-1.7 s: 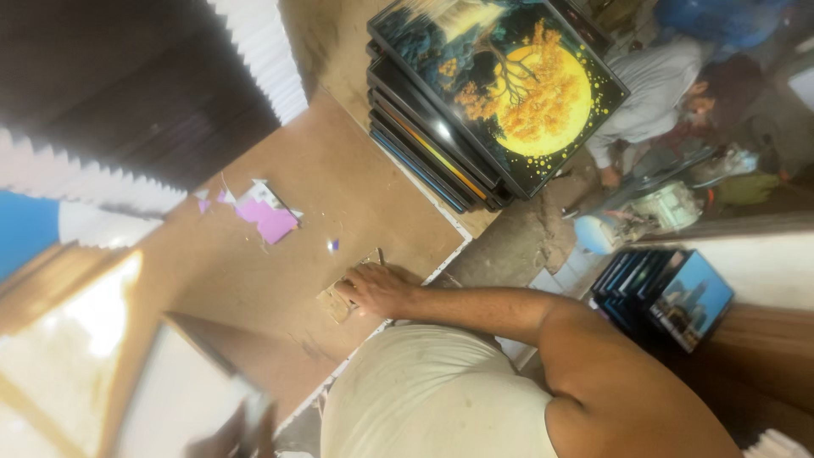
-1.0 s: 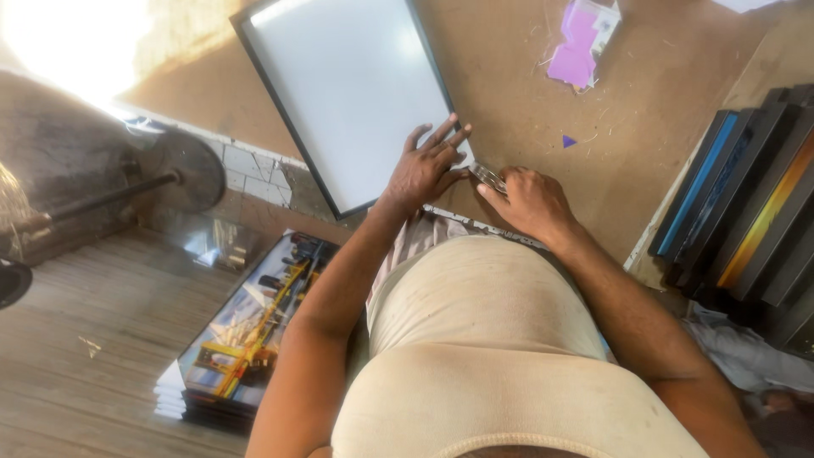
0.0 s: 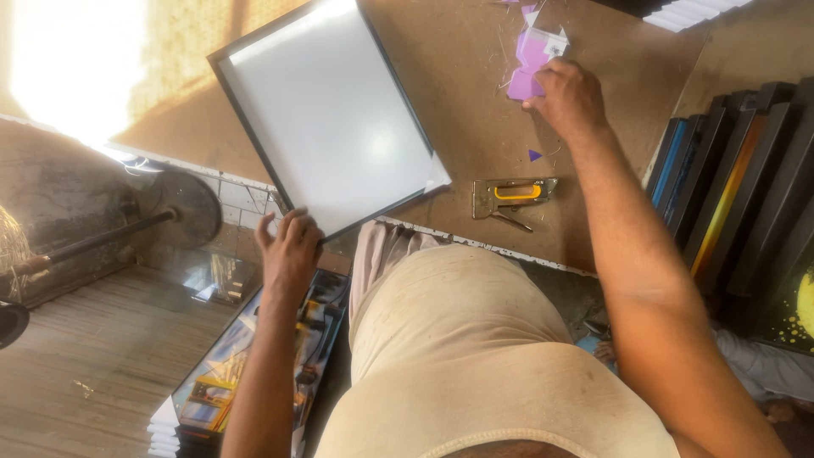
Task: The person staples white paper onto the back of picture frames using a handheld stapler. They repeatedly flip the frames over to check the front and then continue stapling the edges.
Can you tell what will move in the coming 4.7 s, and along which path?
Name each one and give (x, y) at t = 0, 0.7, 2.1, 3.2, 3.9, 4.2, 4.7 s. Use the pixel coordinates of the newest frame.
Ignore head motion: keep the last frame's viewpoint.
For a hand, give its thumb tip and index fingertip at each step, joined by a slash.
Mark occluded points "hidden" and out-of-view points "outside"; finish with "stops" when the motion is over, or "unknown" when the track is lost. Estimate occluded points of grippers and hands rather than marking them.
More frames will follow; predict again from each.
black-framed mosque picture: (328, 117) (393, 197) (452, 172) (336, 132) (347, 129) (342, 133) (290, 214)
metal stapler with yellow grip: (511, 200) (511, 200) hidden (469, 202) (520, 205) (519, 217) (519, 217)
white paper corner protector: (438, 176) (551, 232) (565, 178) (417, 44) (425, 45) (419, 43) hidden
white paper corner protector: hidden (624, 118) (410, 153) (452, 177) (453, 179) (458, 174) (445, 195)
left hand: (321, 241)/(321, 234) (448, 216)/(439, 159) (420, 173)/(407, 133) (455, 201)/(447, 185) (325, 224)/(318, 209) (274, 228)/(275, 223) (288, 227)/(278, 194)
right hand: (524, 105)/(535, 79) (636, 171)/(643, 140) (558, 184)/(568, 179) (461, 209)/(482, 211) (519, 182)/(547, 184) (554, 117)/(564, 98) (573, 93)/(564, 90)

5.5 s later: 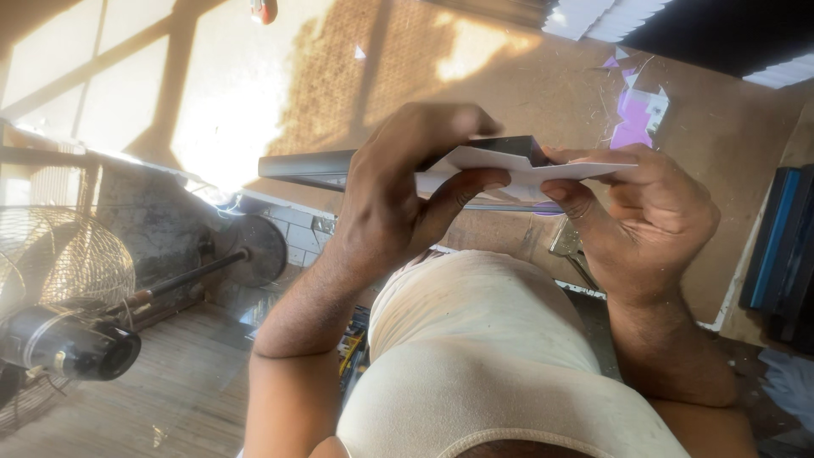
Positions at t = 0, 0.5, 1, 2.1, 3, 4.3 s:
black-framed mosque picture: (426, 172) (439, 187) (450, 159) (412, 160) (412, 162) (401, 224)
metal stapler with yellow grip: (572, 248) (572, 248) (572, 248) (523, 235) (567, 248) (567, 248)
white paper corner protector: hidden hidden (289, 191) (337, 113) (338, 111) (276, 233)
white paper corner protector: hidden hidden (571, 149) hidden (447, 73) hidden
white paper corner protector: (534, 169) (510, 191) (453, 136) (502, 214) (493, 226) hidden
left hand: (505, 180)/(475, 119) (488, 208)/(481, 168) (446, 148)/(449, 124) (507, 230)/(498, 219) (386, 261)/(385, 258) (484, 234)/(461, 203)
right hand: (553, 185)/(577, 161) (529, 183)/(532, 189) (551, 168)/(557, 179) (517, 240)/(538, 240) (571, 168)/(601, 145) (540, 223)/(559, 202)

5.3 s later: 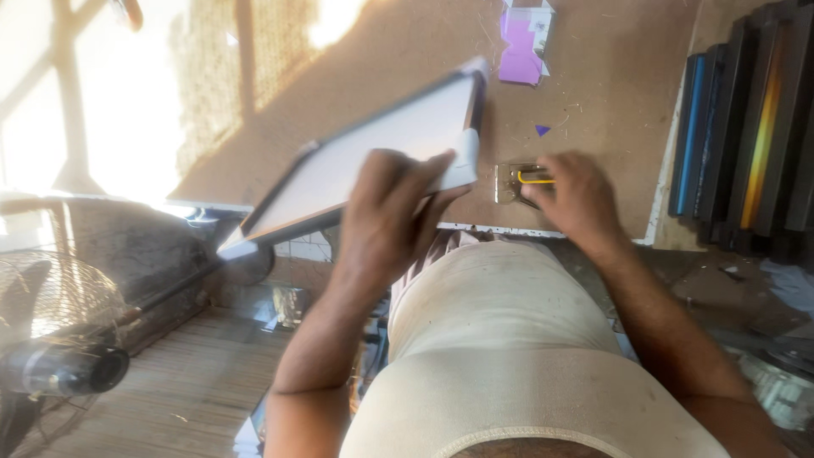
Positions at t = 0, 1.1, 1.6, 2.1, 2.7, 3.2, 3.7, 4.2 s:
black-framed mosque picture: (356, 163) (368, 153) (367, 144) (366, 147) (329, 34) outside outside outside
metal stapler with yellow grip: (524, 182) (499, 194) (548, 174) (570, 176) stops
white paper corner protector: (235, 244) (322, 244) (322, 239) (221, 137) outside outside outside outside
white paper corner protector: (309, 146) (268, 133) (263, 129) (240, 124) (210, 116) outside outside outside
white paper corner protector: (476, 66) (428, 56) (424, 46) (439, 87) (458, 141) outside outside outside
white paper corner protector: (462, 159) (477, 175) (475, 170) (489, 159) outside hidden hidden hidden
left hand: (452, 200)/(441, 165) (484, 196)/(476, 183) (434, 206)/(424, 197) (388, 173)/(354, 129) (203, 70)/(200, 47) outside outside outside
right hand: (524, 186)/(541, 158) (488, 203)/(514, 203) (525, 188)/(552, 179) (472, 175)/(493, 140) (438, 108)/(443, 99) (390, 108)/(427, 43) (382, 98)/(418, 41) (378, 107)/(418, 45)

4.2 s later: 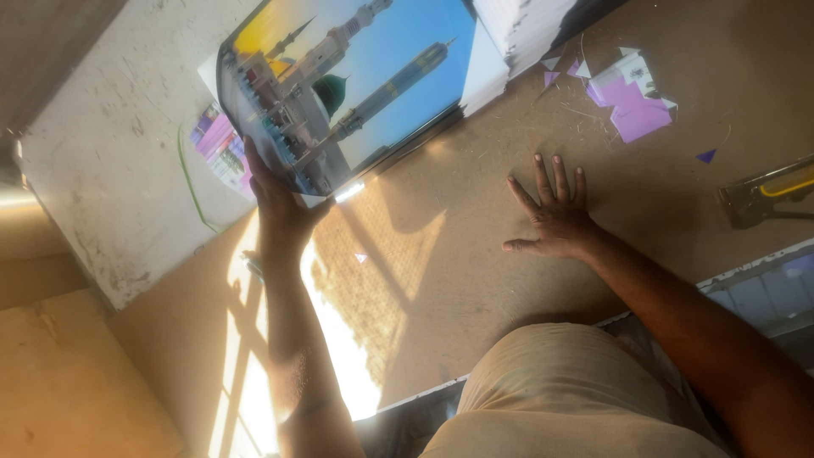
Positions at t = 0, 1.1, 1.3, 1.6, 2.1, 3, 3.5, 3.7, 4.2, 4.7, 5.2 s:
black-framed mosque picture: (346, 79) (348, 190) stops
black-framed yellow moon and tree picture: hidden outside outside outside outside (495, 368) (542, 415) outside outside outside hidden
white paper corner protector: (210, 70) (233, 32) hidden hidden hidden hidden hidden hidden hidden hidden hidden
white paper corner protector: (312, 200) (278, 158) hidden hidden hidden hidden hidden hidden hidden hidden hidden
white paper corner protector: (483, 64) (447, 64) hidden hidden hidden hidden hidden hidden hidden hidden hidden
white paper corner protector: hidden hidden hidden hidden hidden hidden hidden hidden (796, 287) (681, 367) (672, 391)
left hand: (336, 193)/(243, 142) (391, 256)/(309, 252) (399, 233)/(342, 219) (523, 206)/(473, 160) (588, 201)/(581, 163) (386, 376)/(376, 372) (411, 387)/(403, 370) (443, 391)/(431, 360) (604, 381)/(583, 331) (646, 397)/(613, 360) (663, 425)/(648, 406)
right hand: (507, 251)/(512, 178) outside outside outside outside (570, 176)/(578, 139) (565, 135)/(570, 128) (571, 119)/(574, 120) outside (704, 360)/(717, 342) (713, 397)/(706, 356)

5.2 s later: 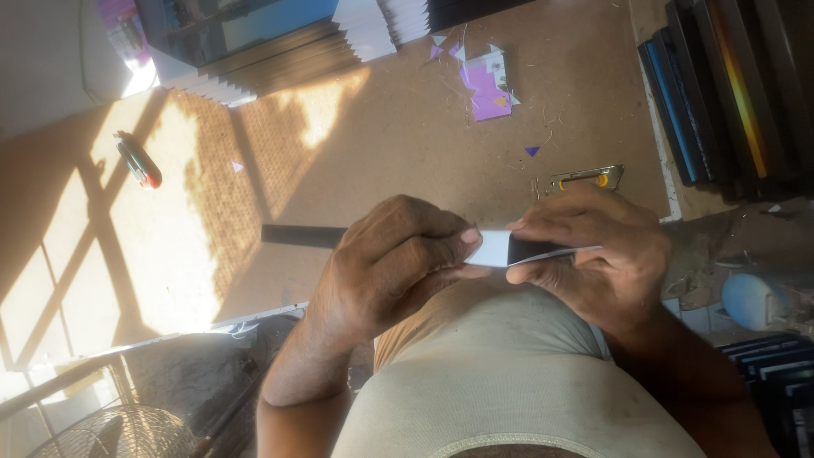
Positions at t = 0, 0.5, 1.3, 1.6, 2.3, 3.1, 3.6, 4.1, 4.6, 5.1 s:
black-framed yellow moon and tree picture: (413, 242) (380, 253) (337, 210) (344, 216) (347, 209) (332, 270) (382, 237) (448, 204) (498, 217) (427, 220)
metal stapler with yellow grip: (579, 182) (579, 182) (509, 209) (486, 220) (510, 207) (537, 204) stops
white paper corner protector: (493, 248) (449, 259) (442, 215) (452, 215) (451, 215) (443, 221) (511, 226) (581, 229) (626, 241) hidden
white paper corner protector: hidden hidden hidden hidden hidden hidden (538, 111) (608, 139) (588, 169) (546, 215)
left hand: (480, 274)/(468, 250) (445, 267)/(444, 226) (455, 227)/(446, 221) (464, 229)/(452, 228) (451, 250)/(433, 233) (279, 341)/(258, 344) (279, 248)/(277, 231) (351, 176)/(332, 179) (423, 194)/(409, 166) (513, 250)/(496, 173)
right hand: (525, 258)/(527, 227) (451, 213)/(460, 235) (506, 219)/(522, 207) (480, 230)/(501, 219) (485, 230)/(510, 210) (474, 101)/(475, 104) (572, 132)/(574, 128) (648, 174)/(649, 171) (654, 192)/(646, 188) (594, 222)/(612, 211)

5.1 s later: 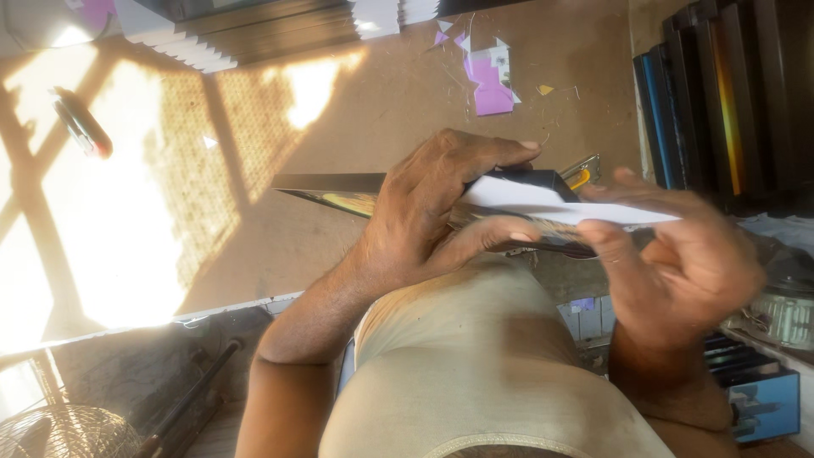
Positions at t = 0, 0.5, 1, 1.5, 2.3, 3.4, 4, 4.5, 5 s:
black-framed yellow moon and tree picture: (432, 204) (426, 205) (435, 227) (352, 185) (334, 180) (337, 174) (327, 224) (345, 241) (344, 242)
metal stapler with yellow grip: (580, 176) (580, 176) (580, 176) (557, 164) (487, 210) (511, 200) stops
white paper corner protector: hidden hidden hidden (440, 85) (372, 85) (377, 80) (353, 127) hidden hidden
white paper corner protector: (560, 206) (527, 203) (537, 263) (437, 186) (442, 194) (443, 190) (465, 129) (485, 221) hidden
white paper corner protector: hidden hidden hidden hidden hidden hidden hidden (532, 99) (442, 230)
left hand: (525, 242)/(516, 158) (519, 249)/(509, 217) (518, 287)/(535, 220) (434, 216)/(422, 197) (447, 209)/(432, 207) (337, 276)/(317, 266) (275, 316)/(264, 312) (372, 256)/(349, 212) (417, 257)/(378, 205)
right hand: (603, 216)/(621, 206) (574, 244)/(598, 217) (523, 227)/(503, 243) (522, 204)/(538, 166) (480, 220)/(503, 219) (485, 162)/(514, 150) (494, 87)/(490, 92) (550, 155)/(549, 138) (468, 235)/(484, 211)

